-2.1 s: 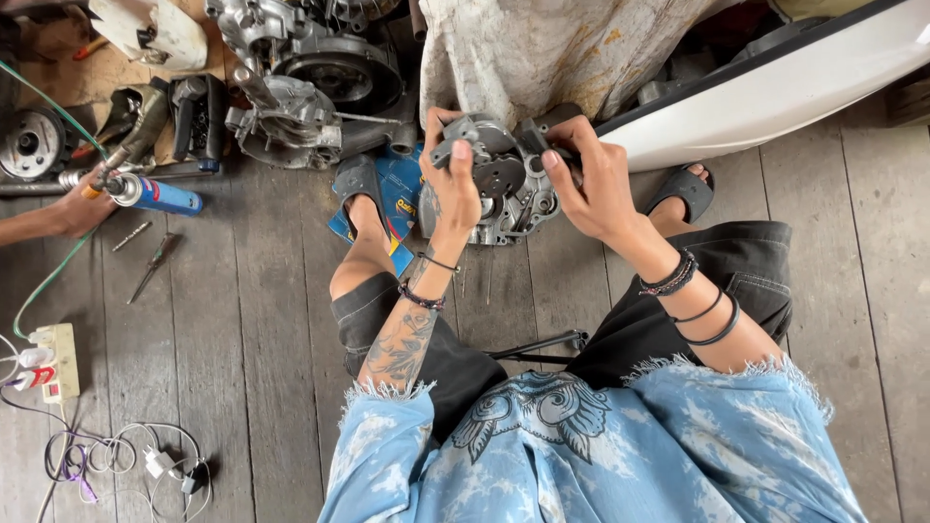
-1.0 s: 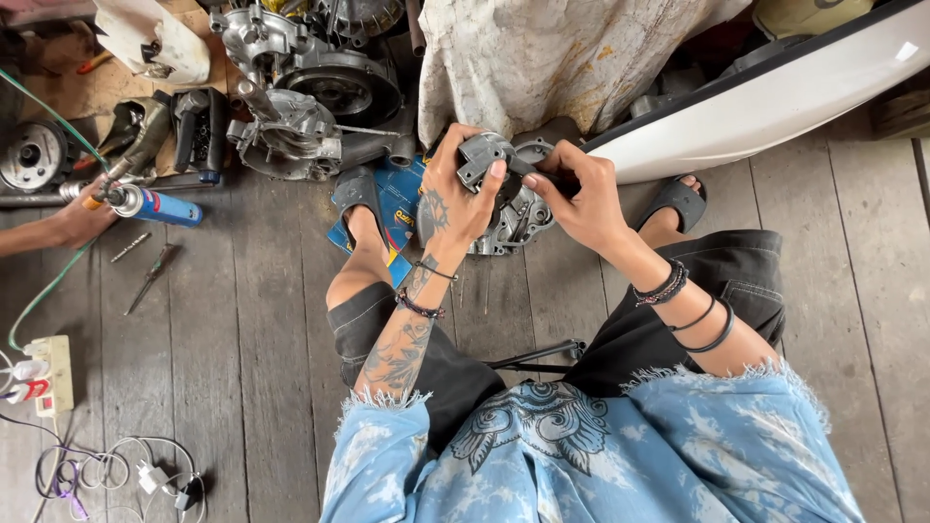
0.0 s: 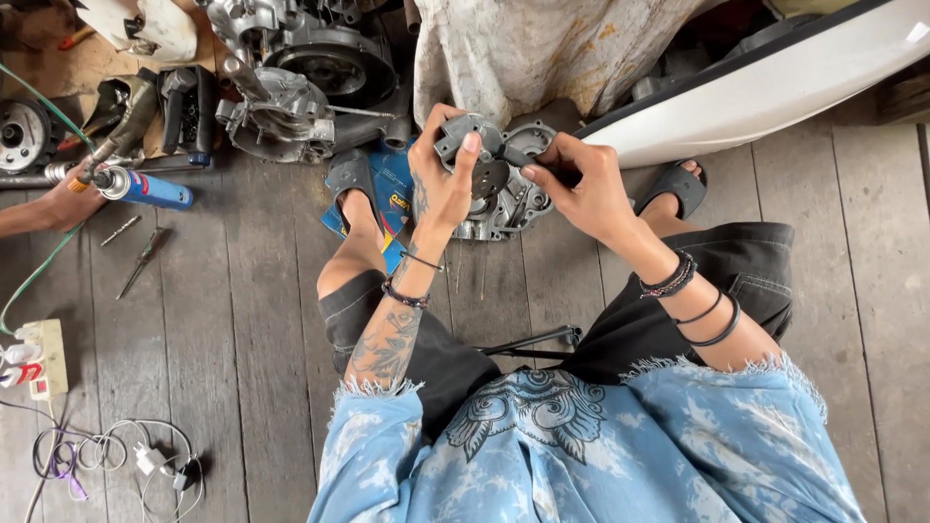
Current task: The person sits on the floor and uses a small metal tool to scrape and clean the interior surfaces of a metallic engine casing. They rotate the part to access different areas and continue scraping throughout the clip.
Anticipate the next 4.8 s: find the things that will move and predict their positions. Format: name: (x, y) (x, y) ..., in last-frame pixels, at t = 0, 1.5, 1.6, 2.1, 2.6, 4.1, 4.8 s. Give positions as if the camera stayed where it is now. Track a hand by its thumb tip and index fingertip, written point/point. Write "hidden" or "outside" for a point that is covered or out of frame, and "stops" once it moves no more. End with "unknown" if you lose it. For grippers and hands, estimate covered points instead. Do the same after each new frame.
grey metal engine casing part: (478, 151) (482, 170) (479, 172) (485, 173) (482, 166) (493, 155) (497, 149)
left hand: (474, 137)/(473, 135) (463, 119)/(463, 109) (460, 117)/(463, 114) (466, 121)/(468, 113) (452, 116)/(457, 114) (500, 129)/(500, 125) (505, 133)/(503, 111)
right hand: (530, 167)/(543, 170) (531, 187)/(540, 179) (525, 196)/(535, 185) (536, 188)/(547, 180) (524, 199)/(534, 193) (514, 185)/(526, 175) (521, 169)/(537, 158)

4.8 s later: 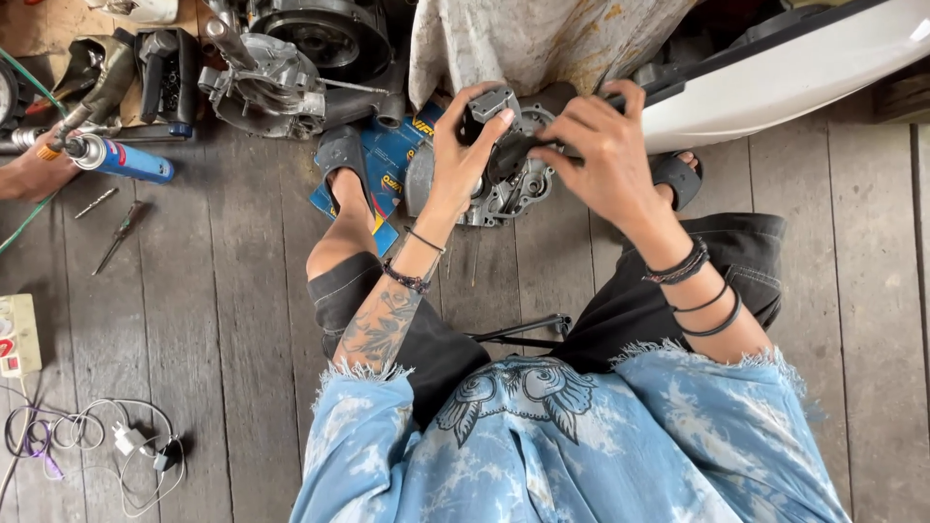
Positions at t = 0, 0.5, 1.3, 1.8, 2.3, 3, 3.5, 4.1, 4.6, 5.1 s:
grey metal engine casing part: (497, 128) (481, 116) (489, 124) (486, 119) (482, 125) (475, 122) (472, 120) (474, 127) stops
long dark flat metal scraper: (557, 138) (530, 157) (536, 162) (541, 156) stops
left hand: (507, 111)/(505, 87) (499, 101)/(473, 99) (505, 109)/(481, 112) (488, 102)/(457, 83) (496, 114)/(473, 101) (483, 107)/(462, 97) (492, 110)/(467, 97) (505, 124)/(482, 105) stops
right hand: (522, 151)/(539, 139) (527, 166)/(535, 163) (528, 167)/(554, 176) (534, 165)/(552, 176) (532, 168)/(551, 176) (536, 164)/(559, 173) (535, 162)/(554, 173) (529, 169)/(552, 178) (531, 167)/(556, 179) (528, 160)/(555, 174)

